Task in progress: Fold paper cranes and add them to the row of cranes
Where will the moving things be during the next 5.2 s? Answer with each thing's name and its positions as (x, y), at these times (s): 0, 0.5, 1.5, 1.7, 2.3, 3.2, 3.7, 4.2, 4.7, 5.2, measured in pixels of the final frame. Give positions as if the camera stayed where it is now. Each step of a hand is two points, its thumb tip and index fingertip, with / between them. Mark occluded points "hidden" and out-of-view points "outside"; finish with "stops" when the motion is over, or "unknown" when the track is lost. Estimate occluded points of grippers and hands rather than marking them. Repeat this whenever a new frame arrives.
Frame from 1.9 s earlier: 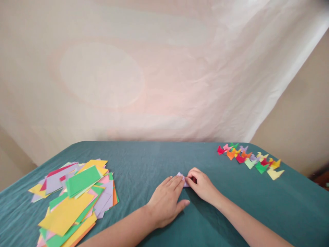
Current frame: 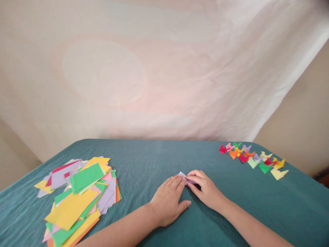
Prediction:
right hand: (190, 183)/(184, 181) (190, 183)/(184, 182) (192, 187)/(183, 184) (191, 188)/(184, 186) (190, 191)/(183, 186) (202, 187)/(201, 193) (195, 188)/(188, 187) stops

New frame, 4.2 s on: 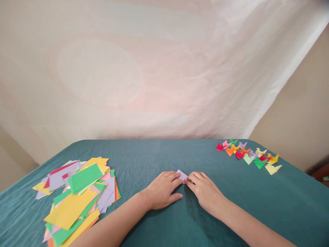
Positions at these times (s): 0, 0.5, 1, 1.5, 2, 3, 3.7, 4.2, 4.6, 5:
left hand: (184, 198)/(186, 183) (182, 197)/(185, 186) (176, 197)/(173, 189) (173, 197)/(169, 189) (174, 196)/(170, 191) (173, 189)/(169, 191) (175, 182)/(177, 177) (175, 184)/(176, 187) (172, 184)/(173, 187) (169, 183)/(170, 186)
right hand: (191, 185)/(186, 185) (190, 186)/(185, 183) (190, 186)/(186, 183) (194, 186)/(191, 184) (199, 184)/(198, 188) (191, 180)/(187, 174) (192, 182)/(186, 183) (192, 183)/(184, 179) (192, 181)/(184, 179) (195, 182)/(183, 180)

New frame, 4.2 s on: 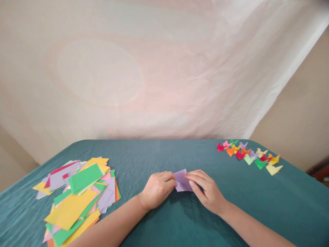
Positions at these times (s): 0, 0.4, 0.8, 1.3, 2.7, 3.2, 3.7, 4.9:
left hand: (176, 184)/(177, 187) (173, 184)/(174, 187) (169, 184)/(171, 186) (175, 185)/(174, 186) (177, 181)/(178, 176) (178, 183)/(179, 173) (179, 184)/(180, 173) (176, 180)/(180, 179)
right hand: (193, 183)/(185, 180) (193, 182)/(185, 180) (196, 182)/(184, 180) (192, 182)/(184, 182) (187, 176)/(188, 180) stops

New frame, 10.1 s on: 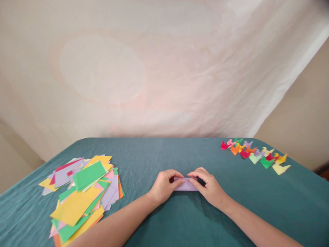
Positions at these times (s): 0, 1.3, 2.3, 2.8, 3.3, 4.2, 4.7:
lavender origami paper: (186, 185) (186, 185) (188, 179) stops
left hand: (184, 180)/(184, 180) (184, 179)/(185, 181) (191, 194)/(192, 183) (191, 197)/(192, 183) (189, 197)/(190, 185) stops
right hand: (192, 180)/(188, 178) (191, 180)/(189, 183) (191, 174)/(189, 177) (191, 174)/(190, 177) (191, 174)/(190, 177) (194, 181)/(188, 181) (192, 186)/(187, 186)

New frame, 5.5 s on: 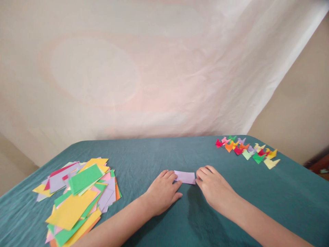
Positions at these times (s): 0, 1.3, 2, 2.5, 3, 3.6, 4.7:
left hand: (183, 196)/(183, 184) (178, 190)/(174, 184) (177, 190)/(174, 183) (175, 185)/(174, 185) (174, 180)/(173, 180) (177, 180)/(180, 174) (177, 184)/(178, 186)
right hand: (198, 181)/(198, 187) (189, 187)/(188, 187) (200, 173)/(194, 173) (192, 175)/(188, 169) (191, 179)/(187, 171) (188, 180)/(184, 178) (193, 174)/(188, 176)

